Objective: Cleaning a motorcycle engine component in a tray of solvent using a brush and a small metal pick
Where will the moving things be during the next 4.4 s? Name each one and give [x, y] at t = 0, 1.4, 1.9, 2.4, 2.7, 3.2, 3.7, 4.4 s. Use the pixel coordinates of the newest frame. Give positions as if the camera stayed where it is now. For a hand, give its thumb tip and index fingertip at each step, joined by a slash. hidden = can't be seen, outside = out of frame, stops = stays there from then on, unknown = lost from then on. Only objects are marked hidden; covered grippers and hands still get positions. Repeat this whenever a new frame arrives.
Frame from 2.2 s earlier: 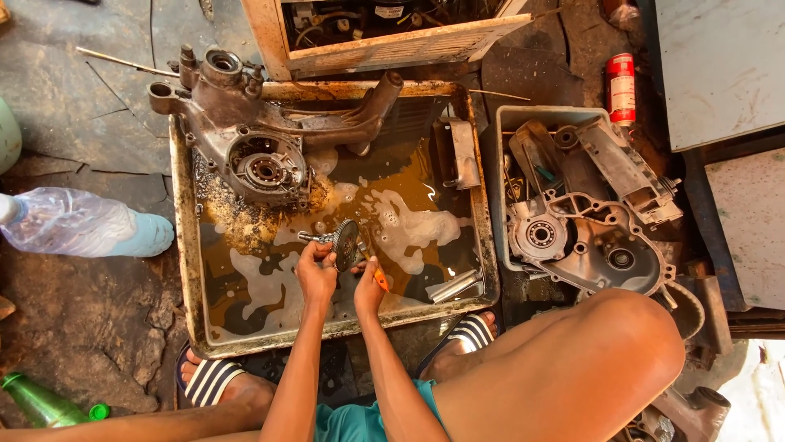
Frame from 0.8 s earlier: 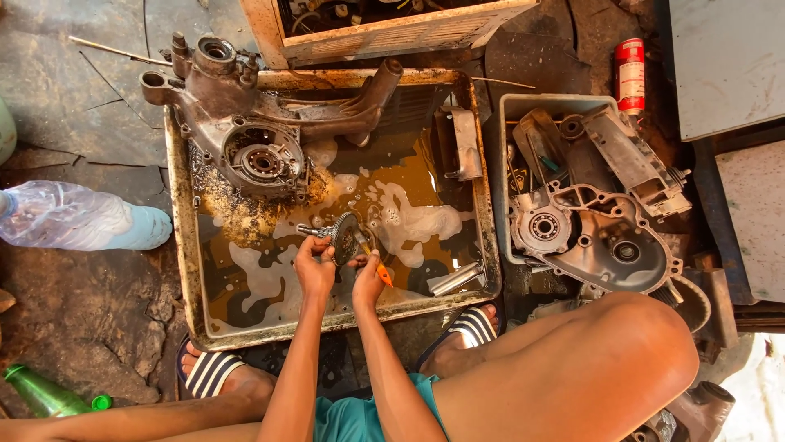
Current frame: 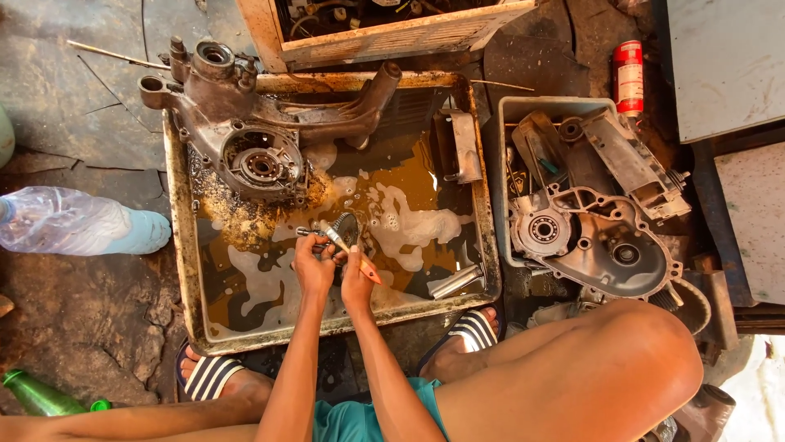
orange-handled paintbrush: [351, 252] [373, 256] [377, 254] [375, 266] [393, 267] [392, 266] [371, 266] [381, 257]
right hand: [357, 249]/[340, 259] [373, 244]/[356, 260] [381, 245]/[362, 260] [377, 253]/[360, 270] [401, 260]/[380, 267] [402, 260]/[379, 265] [375, 257]/[353, 270] [388, 250]/[364, 259]

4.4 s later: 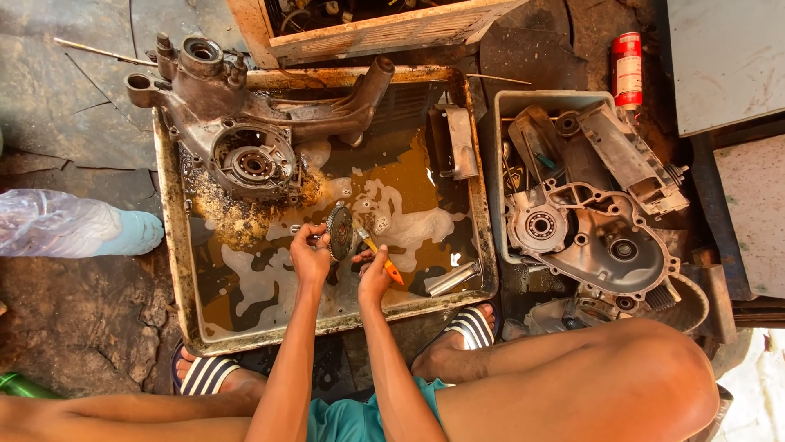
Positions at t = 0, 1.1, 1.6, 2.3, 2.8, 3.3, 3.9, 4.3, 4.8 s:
orange-handled paintbrush: [379, 254] [382, 264] [375, 247] [367, 239] [372, 245] [372, 255] [366, 244] [371, 250] [377, 254]
right hand: [385, 247]/[362, 256] [388, 255]/[367, 265] [380, 239]/[358, 250] [371, 231]/[349, 244] [375, 237]/[359, 251] [373, 247]/[356, 262] [369, 236]/[351, 251] [373, 240]/[358, 259] [376, 242]/[363, 261]

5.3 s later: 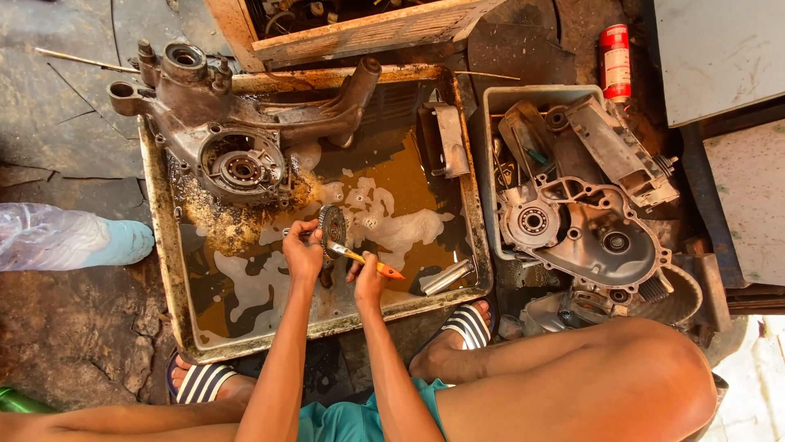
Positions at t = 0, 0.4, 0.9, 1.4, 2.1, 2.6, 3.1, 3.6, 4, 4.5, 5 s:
orange-handled paintbrush: [367, 262] [366, 265] [366, 265] [363, 268] [394, 264] [362, 245] [362, 240] [363, 231] [359, 230] [361, 236] [366, 246]
right hand: [366, 247]/[351, 269] [367, 254]/[353, 274] [368, 258]/[355, 278] [363, 259]/[350, 278] [400, 255]/[380, 266] [362, 235]/[343, 248] [365, 231]/[346, 246] [357, 220]/[346, 237] [360, 223]/[344, 238] [362, 228]/[346, 243] [364, 237]/[350, 252]

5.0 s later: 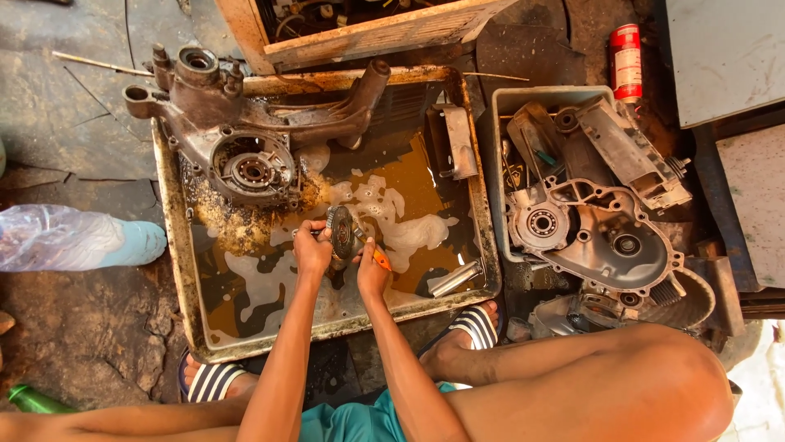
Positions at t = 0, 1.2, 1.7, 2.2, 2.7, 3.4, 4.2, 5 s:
orange-handled paintbrush: [373, 250] [366, 247] [368, 250] [367, 247] [380, 246] [372, 241] [380, 245] [396, 250]
right hand: [371, 241]/[358, 256] [364, 235]/[348, 250] [365, 239]/[351, 256] [364, 233]/[349, 250] [380, 237]/[376, 256] [371, 232]/[357, 253] [373, 236]/[366, 257] [396, 244]/[384, 260]

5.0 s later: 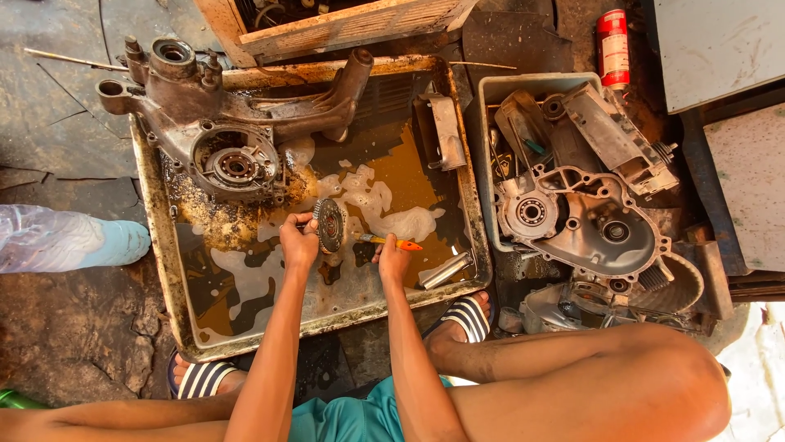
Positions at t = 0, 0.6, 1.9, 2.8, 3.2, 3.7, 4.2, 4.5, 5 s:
orange-handled paintbrush: [388, 242] [375, 242] [369, 243] [368, 236] [366, 233] stops
right hand: [387, 236]/[375, 252] [373, 235]/[364, 253] [369, 231]/[353, 251] [367, 230]/[359, 251] [369, 224]/[354, 249] [370, 220]/[359, 226] stops

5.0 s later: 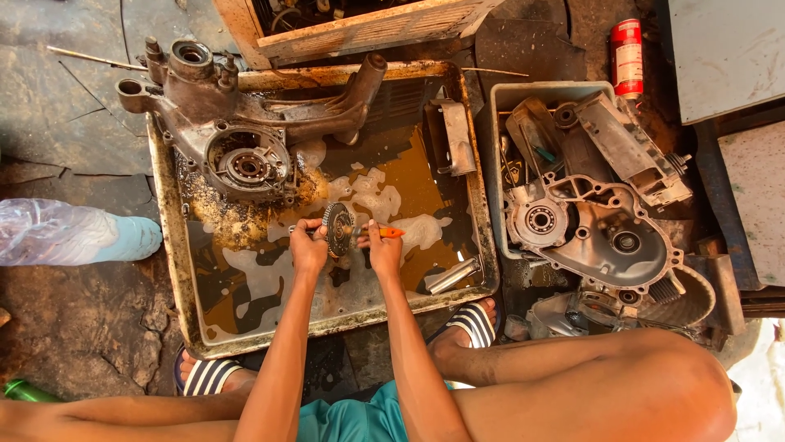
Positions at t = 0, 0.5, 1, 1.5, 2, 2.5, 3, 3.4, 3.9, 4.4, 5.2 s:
orange-handled paintbrush: [373, 232] [374, 233] [382, 235] [380, 232] [376, 234] [393, 239] [381, 242] [379, 244] [380, 252] stops
right hand: [371, 221]/[362, 226] [373, 219]/[359, 224] [383, 223]/[369, 230] [382, 218]/[368, 223] [376, 222]/[361, 229] [394, 226]/[385, 231] [380, 228]/[368, 232] [378, 230]/[367, 235] [381, 239]/[368, 244] [376, 237]/[361, 242] [377, 242]/[367, 246]

